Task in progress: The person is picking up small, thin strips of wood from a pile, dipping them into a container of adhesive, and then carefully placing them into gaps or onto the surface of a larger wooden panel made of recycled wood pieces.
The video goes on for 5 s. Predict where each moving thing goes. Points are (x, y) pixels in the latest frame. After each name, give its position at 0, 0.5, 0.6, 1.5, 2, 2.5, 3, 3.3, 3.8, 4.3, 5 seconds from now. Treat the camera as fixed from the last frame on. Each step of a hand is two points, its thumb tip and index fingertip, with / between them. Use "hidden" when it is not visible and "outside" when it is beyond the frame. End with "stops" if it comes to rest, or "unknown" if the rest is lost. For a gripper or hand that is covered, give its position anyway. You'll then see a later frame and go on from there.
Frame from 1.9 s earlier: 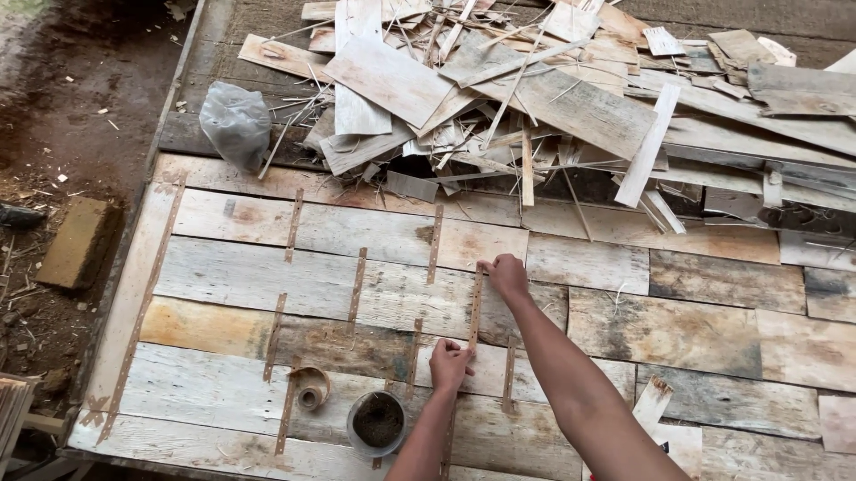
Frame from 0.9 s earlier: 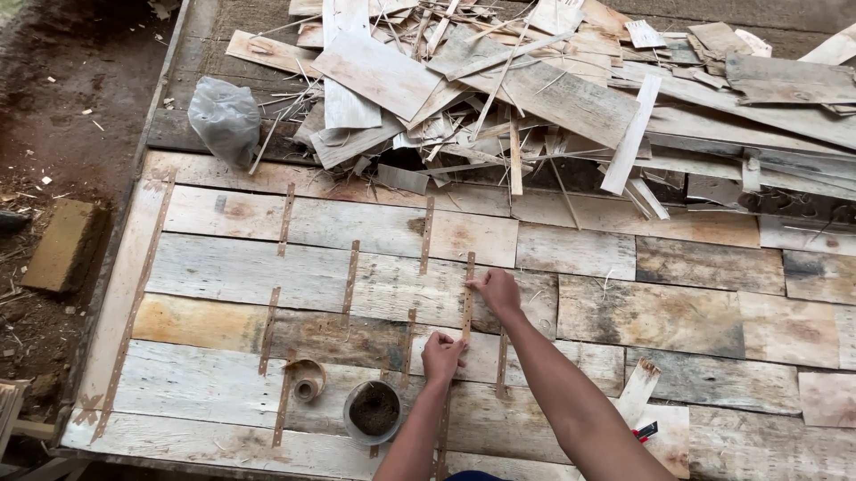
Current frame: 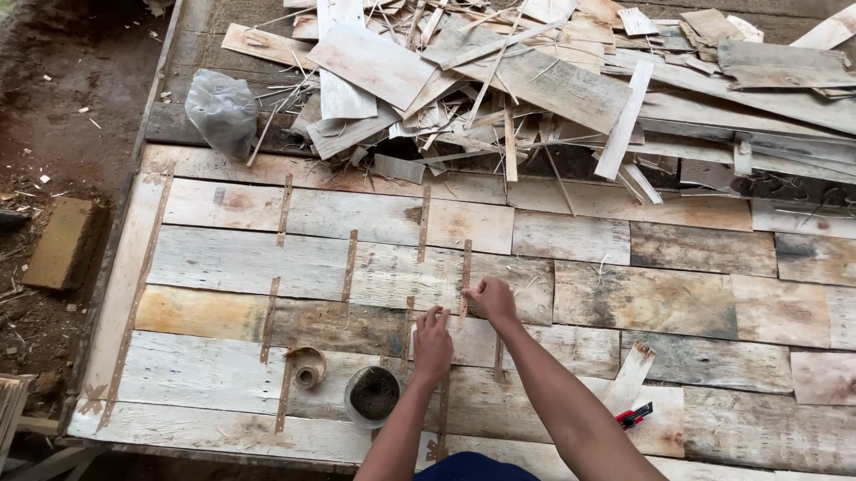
long brown tape strip: (465, 282) (465, 277) (466, 277) (464, 281) (465, 283) (467, 282) (465, 279) (466, 277) (465, 278) (466, 299) (465, 295)
left hand: (443, 333)/(449, 312) (444, 339)/(450, 314) (445, 340)/(452, 315) (454, 355)/(465, 326) (455, 353)/(464, 328) (455, 355)/(466, 328) (455, 355)/(466, 327) (457, 357)/(467, 328) (456, 350)/(465, 321) (444, 362)/(471, 325) (453, 360)/(466, 331)
right hand: (461, 292)/(476, 297) (459, 313)/(476, 314) (460, 316)/(476, 317) (497, 334)/(489, 301) (484, 339)/(461, 318) (484, 332)/(472, 311) (479, 334)/(460, 309) (476, 310)/(461, 285) (474, 286)/(466, 260) (473, 261)/(454, 240) (464, 245)/(461, 252)

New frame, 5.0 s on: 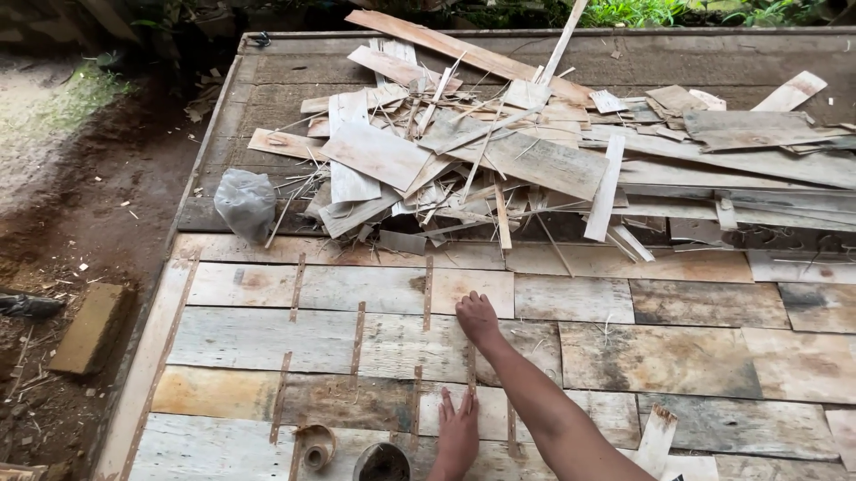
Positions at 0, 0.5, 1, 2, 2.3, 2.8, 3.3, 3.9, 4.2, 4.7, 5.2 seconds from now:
roll of brown tape: (316, 448) (316, 448) (316, 448) (313, 442) (318, 451) (369, 471) (372, 479) (352, 470) outside outside outside
round plastic adhesive container: (383, 466) (383, 466) (388, 468) (376, 480) outside outside outside outside (381, 479) outside outside
left hand: (462, 428)/(474, 396) (483, 457)/(484, 440) (382, 465)/(385, 467) (326, 468)/(319, 441) (331, 462)/(326, 444) (369, 477)/(382, 456) (377, 480)/(386, 475) (351, 471)/(361, 466) outside/(353, 472) outside outside/(441, 480)
right hand: (467, 308)/(464, 315) (496, 381)/(496, 375) (491, 442)/(489, 451) outside outside (379, 474)/(376, 476) outside/(374, 468) outside/(408, 477) outside/(404, 474) outside outside

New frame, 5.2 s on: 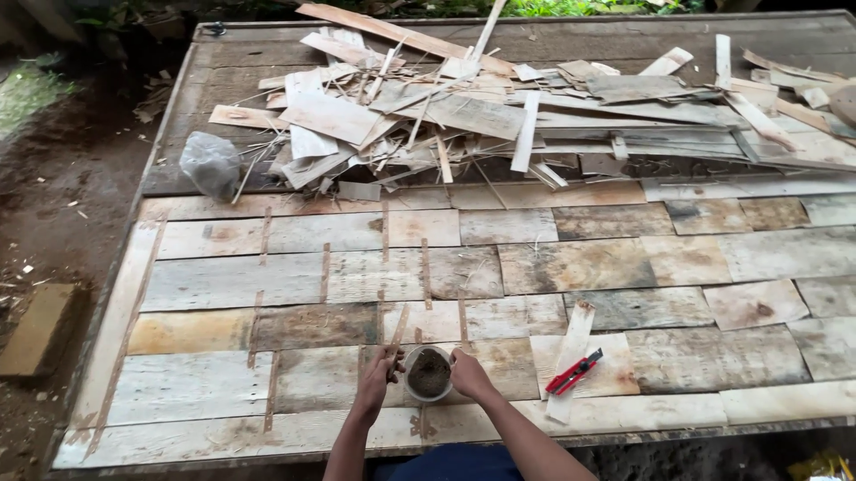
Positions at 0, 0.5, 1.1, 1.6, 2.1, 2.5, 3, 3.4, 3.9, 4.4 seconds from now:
roll of brown tape: (392, 361) (430, 351) (418, 371) (424, 359) (428, 354) (433, 350) (435, 347) (431, 353) (435, 354) (425, 358)
round plastic adhesive container: (429, 374) (449, 370) stops
left hand: (390, 360)/(405, 354) (427, 352)/(440, 348) (414, 374)/(424, 364) (423, 361)/(432, 352) (426, 355)/(438, 347) (430, 349)/(442, 342) (433, 347)/(445, 342) (428, 352)/(440, 346) (432, 353)/(444, 348) (423, 361)/(435, 354)
right hand: (456, 366)/(455, 368) (480, 341)/(481, 349) (474, 263)/(457, 249) (490, 294)/(480, 295) (489, 273)/(480, 262) (496, 282)/(481, 266) (497, 307)/(484, 306) (495, 285)/(480, 270) (497, 296)/(475, 276) (491, 307)/(475, 298)

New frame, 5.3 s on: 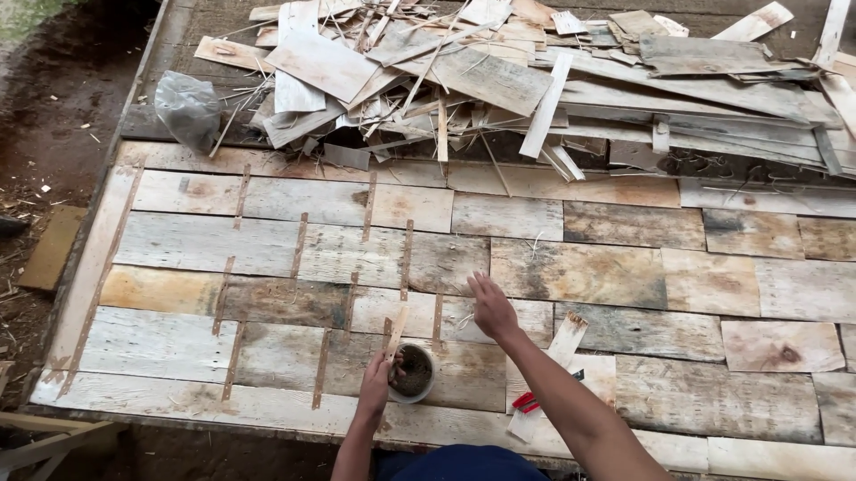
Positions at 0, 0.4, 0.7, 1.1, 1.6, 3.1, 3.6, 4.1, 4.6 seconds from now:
roll of brown tape: (392, 359) (390, 359) (392, 358) (392, 359) (392, 360) (401, 362) (380, 366) (357, 368) (347, 360)
left hand: (389, 359)/(402, 355) (388, 358)/(401, 352) (390, 357)/(404, 353) (389, 358)/(403, 353) (390, 360)/(402, 354) (398, 358)/(408, 362) (379, 381)/(387, 371) (354, 375)/(366, 364) (358, 360)/(357, 348)
right hand: (482, 299)/(468, 276) (468, 317)/(456, 315) (454, 313)/(445, 298) (484, 309)/(466, 300) (466, 325)/(459, 312) (400, 360)/(408, 354) (385, 360)/(389, 357) (370, 361)/(375, 357) (365, 353)/(370, 351)

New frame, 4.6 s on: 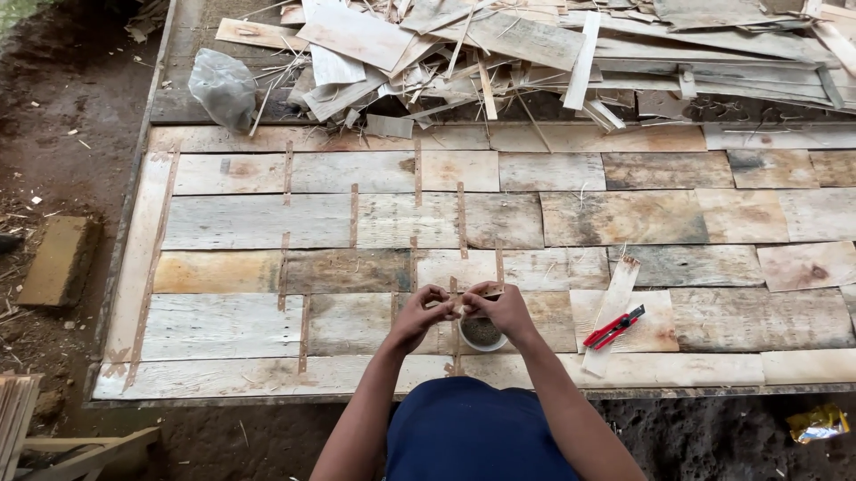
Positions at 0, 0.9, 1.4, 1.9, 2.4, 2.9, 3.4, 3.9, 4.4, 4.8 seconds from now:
short brown tape strip: hidden hidden hidden hidden hidden hidden hidden hidden (462, 294) (477, 325)
left hand: (453, 305)/(447, 296) (459, 306)/(456, 286) (454, 306)/(443, 288) (456, 309)/(450, 284) (457, 305)/(459, 286) (459, 303)/(458, 289) (459, 305)/(459, 291) (459, 299)/(461, 288) (440, 295)/(446, 282) (432, 303)/(437, 291)
right hand: (464, 295)/(465, 294) (457, 305)/(457, 300) (460, 301)/(463, 297) (460, 302)/(463, 297) (459, 305)/(459, 300) (457, 303)/(459, 300) (458, 308)/(459, 298) (458, 305)/(459, 302) (468, 295)/(466, 291) (479, 329)/(476, 321)

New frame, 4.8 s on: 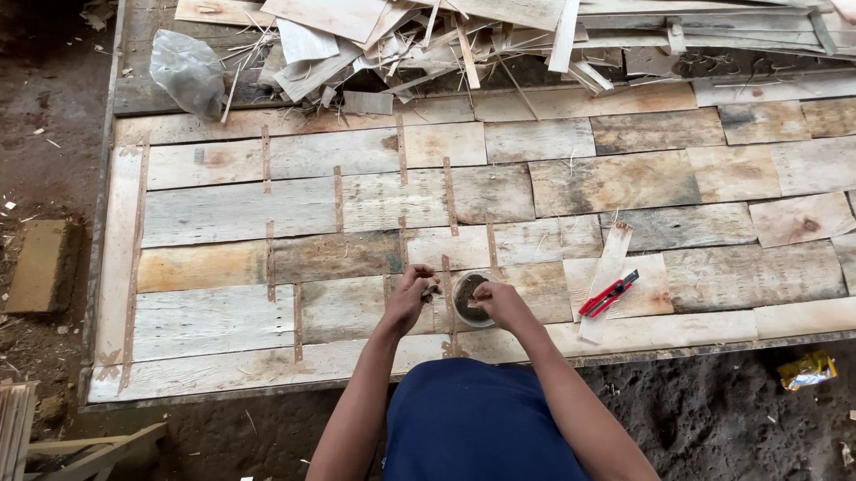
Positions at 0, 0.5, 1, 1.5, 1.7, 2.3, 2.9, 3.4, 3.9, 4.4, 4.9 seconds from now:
roll of brown tape: (428, 287) (423, 299) (424, 306) (425, 307) (428, 304) (426, 286) hidden hidden hidden hidden hidden
short brown tape strip: (475, 302) (480, 304) (484, 303) (483, 302) (483, 302) (483, 300) (495, 151) (483, 111) (478, 103) stops
left hand: (427, 284)/(432, 271) (422, 297)/(427, 283) (422, 305)/(429, 293) (424, 304)/(430, 293) (427, 301)/(432, 290) (425, 284)/(431, 275) (408, 221)/(407, 214) (414, 225)/(410, 214) stops
right hand: (476, 306)/(474, 298) (494, 321)/(478, 304) (493, 326)/(470, 305) (498, 303)/(492, 301) (496, 303)/(502, 303) (498, 297)/(499, 299) (506, 146)/(508, 151) (487, 103)/(492, 111) (471, 96)/(482, 97) stops

